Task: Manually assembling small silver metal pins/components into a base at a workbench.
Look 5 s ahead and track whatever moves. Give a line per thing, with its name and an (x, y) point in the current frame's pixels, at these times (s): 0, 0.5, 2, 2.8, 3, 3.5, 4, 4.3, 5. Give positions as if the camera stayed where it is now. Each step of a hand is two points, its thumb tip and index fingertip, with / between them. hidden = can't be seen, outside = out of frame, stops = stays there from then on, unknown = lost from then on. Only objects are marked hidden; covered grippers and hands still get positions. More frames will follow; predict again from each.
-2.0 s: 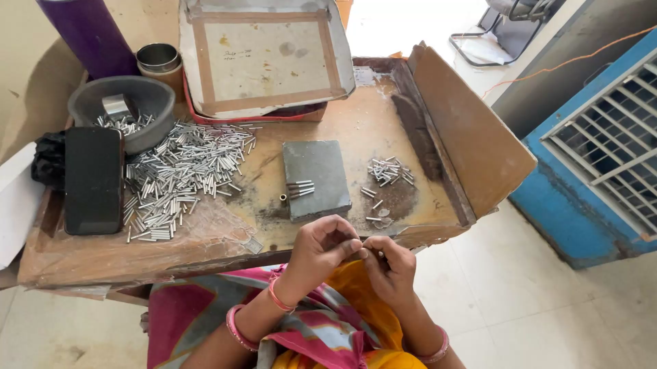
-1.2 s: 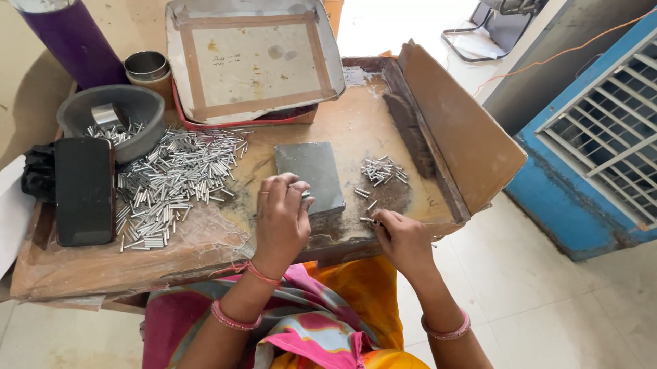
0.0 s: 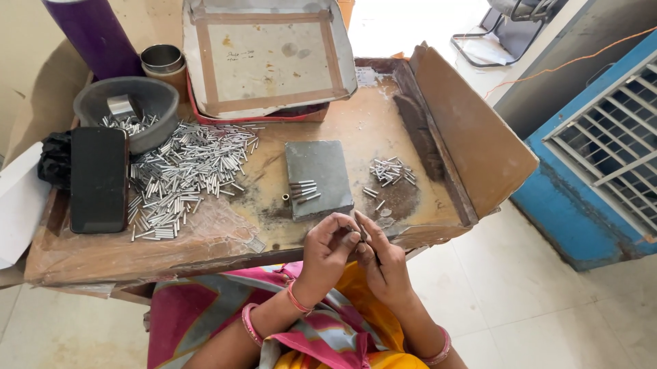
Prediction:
thin dark hand tool with brass tip: (374, 253) (384, 253) (388, 209) (400, 239) (405, 241) (375, 251) (376, 252) (385, 251) (383, 261)
small silver pin: (361, 234) (367, 243) (309, 197) stops
small silver pin: (371, 191) (371, 191) (367, 199) (375, 231) (381, 236) (357, 224) (354, 228) (369, 238) (365, 245)
left hand: (357, 235)/(355, 232) (358, 239)/(358, 236) (368, 205)/(365, 191) (373, 235)/(371, 227) (373, 235)/(371, 235) (348, 220)/(348, 218) (348, 225)/(345, 223) (358, 237)/(360, 234) (359, 240)/(359, 235)
right hand: (365, 246)/(363, 212) (367, 247)/(371, 245) (372, 204)/(377, 198) (381, 231)/(382, 231) (384, 229)/(383, 227) (366, 235)/(364, 220) (368, 243)/(360, 222) (369, 244)/(373, 241) (363, 254)/(367, 249)

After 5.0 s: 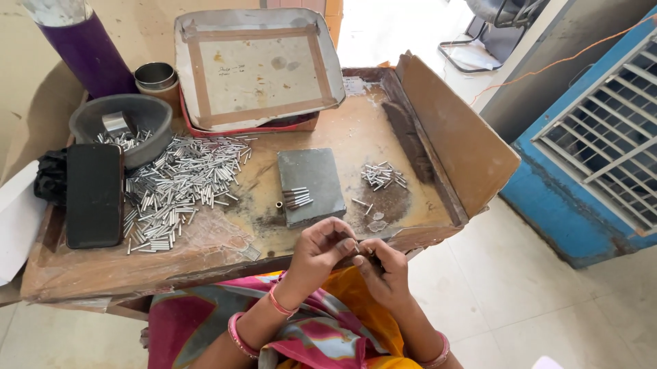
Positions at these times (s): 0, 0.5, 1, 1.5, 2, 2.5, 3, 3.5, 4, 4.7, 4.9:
thin dark hand tool with brass tip: (376, 262) (374, 256) (372, 249) (370, 242) (372, 248) (377, 257) (377, 260) (386, 246) (396, 231) (367, 253) (366, 256)
small silver pin: (357, 247) (303, 196) hidden hidden hidden hidden hidden hidden hidden hidden hidden
small silver pin: (360, 202) (358, 201) (373, 209) (353, 220) (346, 226) (356, 240) (359, 245) (310, 200) hidden hidden hidden
small silver pin: (369, 209) (369, 209) (369, 209) (369, 209) (369, 209) (369, 209) (369, 209) (374, 207) (380, 221) (351, 232) (353, 237)
left hand: (352, 243)/(352, 238) (300, 199)/(301, 192) (369, 229)/(369, 231) (343, 214)/(343, 214) (340, 219)/(338, 215) (347, 236)/(349, 236) (353, 243)/(353, 238) (311, 203)/(310, 196) (350, 227)/(355, 218) (346, 230)/(344, 228) (348, 236)/(346, 233)
right hand: (357, 256)/(360, 251) (362, 205)/(366, 201) (379, 210)/(379, 198) (362, 229)/(358, 212) (363, 238)/(356, 223) (361, 250)/(367, 244) (359, 254)/(361, 251) (376, 211)/(380, 207) (385, 223)/(375, 214) (357, 241)/(354, 217) (356, 245)/(353, 218)

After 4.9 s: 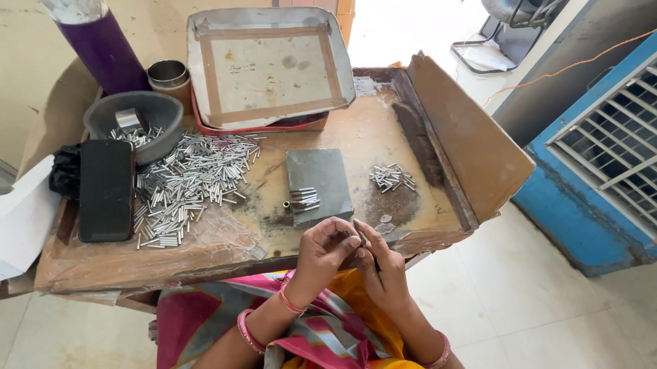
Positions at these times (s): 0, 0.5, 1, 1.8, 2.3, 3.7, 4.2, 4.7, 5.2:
thin dark hand tool with brass tip: (373, 259) (383, 261) (383, 268) (382, 263) hidden (382, 252) (381, 265) (381, 261) (379, 267)
small silver pin: hidden hidden hidden hidden hidden (360, 231) (364, 243) (363, 240) (364, 247)
left hand: (355, 238)/(353, 235) (356, 243)/(356, 238) (358, 244)/(357, 242) (358, 246)/(354, 240) (322, 198)/(325, 193) (355, 225)/(354, 225) (354, 234)/(352, 235) (353, 233)/(354, 231) (358, 245)/(357, 244)
right hand: (363, 247)/(361, 220) (367, 251)/(371, 248) (365, 255)/(366, 253) (368, 246)/(370, 245) (385, 204)/(387, 202) (370, 239)/(366, 210) (371, 250)/(365, 222) (368, 248)/(365, 222) (365, 254)/(365, 224)

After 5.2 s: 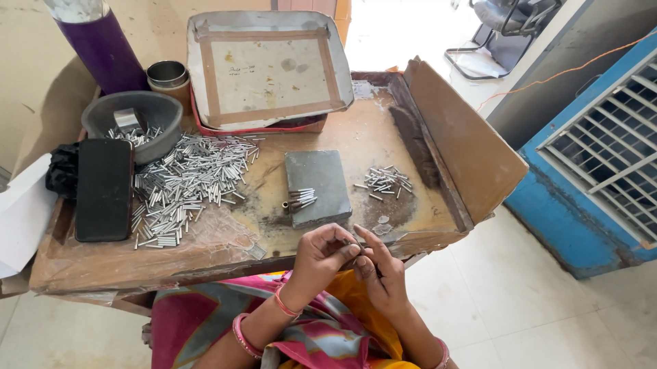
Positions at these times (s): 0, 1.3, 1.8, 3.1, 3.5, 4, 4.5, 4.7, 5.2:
thin dark hand tool with brass tip: (376, 268) (372, 271) (377, 268) (396, 232) (373, 249) (371, 254) (380, 257) (378, 255) (384, 259)
small silver pin: hidden hidden hidden (373, 233) (350, 219) (353, 234) (361, 244) (359, 241) (364, 246)
left hand: (355, 246)/(354, 245) (347, 240)/(348, 240) (357, 252)/(350, 248) (370, 235)/(368, 235) (344, 218)/(343, 217) (346, 229)/(346, 226) (353, 239)/(353, 236) (356, 238)/(355, 236) (359, 244)/(356, 242)
right hand: (362, 255)/(362, 226) (356, 265)/(357, 259) (359, 263)/(362, 256) (378, 225)/(380, 219) (363, 231)/(357, 216) (362, 242)/(356, 219) (365, 248)/(366, 245) (364, 248)/(366, 244) (368, 251)/(370, 249)

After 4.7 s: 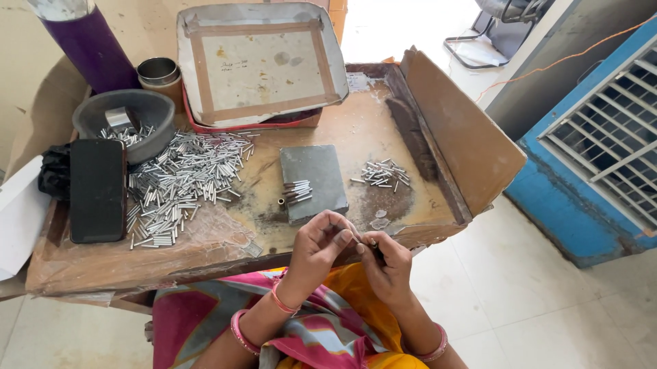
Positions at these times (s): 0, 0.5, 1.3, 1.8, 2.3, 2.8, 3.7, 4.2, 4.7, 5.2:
thin dark hand tool with brass tip: (376, 251) (382, 255) (387, 241) (389, 232) (373, 244) (370, 249) (378, 253) (390, 220) (384, 217) (394, 223)
small silver pin: hidden hidden hidden (374, 212) (350, 216) (357, 230) (361, 242) (341, 218) hidden hidden
left hand: (352, 235)/(351, 233) (355, 240)/(353, 238) (294, 196)/(302, 188) (354, 225)/(367, 212) (344, 217)/(344, 217) (351, 228)/(349, 224) (355, 239)/(353, 233) (336, 222)/(337, 217) (350, 210)/(348, 199) (365, 220)/(363, 220)
right hand: (361, 245)/(363, 240) (366, 248)/(367, 245) (360, 195)/(366, 193) (376, 217)/(367, 216) (362, 225)/(359, 215) (360, 238)/(359, 210) (362, 244)/(363, 240) (378, 206)/(379, 205) (372, 218)/(376, 211) (387, 208)/(379, 200)

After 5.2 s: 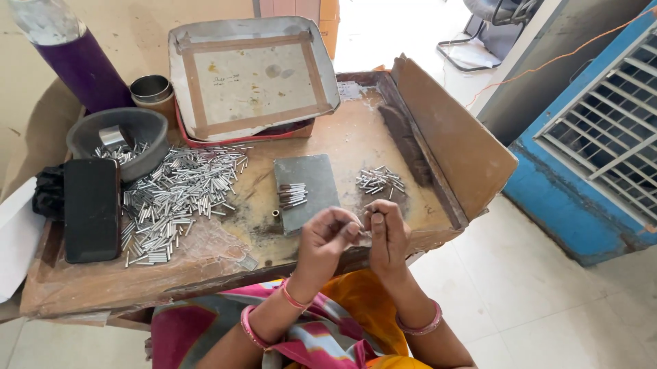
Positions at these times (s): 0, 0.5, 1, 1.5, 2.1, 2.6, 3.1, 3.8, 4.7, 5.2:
thin dark hand tool with brass tip: (386, 228) (369, 248) (369, 253) (380, 258) (374, 265) (378, 246) (382, 229) (361, 247) (380, 254) (375, 260)
small silver pin: (362, 228) (347, 226) (351, 233) (360, 245) (353, 248) (302, 200) stops
small silver pin: hidden hidden hidden hidden hidden (386, 195) (366, 218) (342, 225) (357, 241) (355, 245)
left hand: (358, 225)/(356, 226) (338, 219)/(337, 218) (343, 230)/(342, 225) (350, 241)/(350, 237) (348, 243)/(348, 240) (304, 204)/(306, 197) (349, 233)/(361, 219) (335, 220)/(334, 220) (348, 236)/(348, 235) (350, 241)/(350, 236)
right hand: (378, 212)/(371, 205) (360, 234)/(357, 214) (359, 240)/(355, 217) (362, 248)/(368, 245) (356, 256)/(359, 252) (388, 198)/(393, 197) (371, 222)/(362, 227) (351, 233)/(348, 222) (361, 245)/(365, 243) (358, 250)/(359, 248)

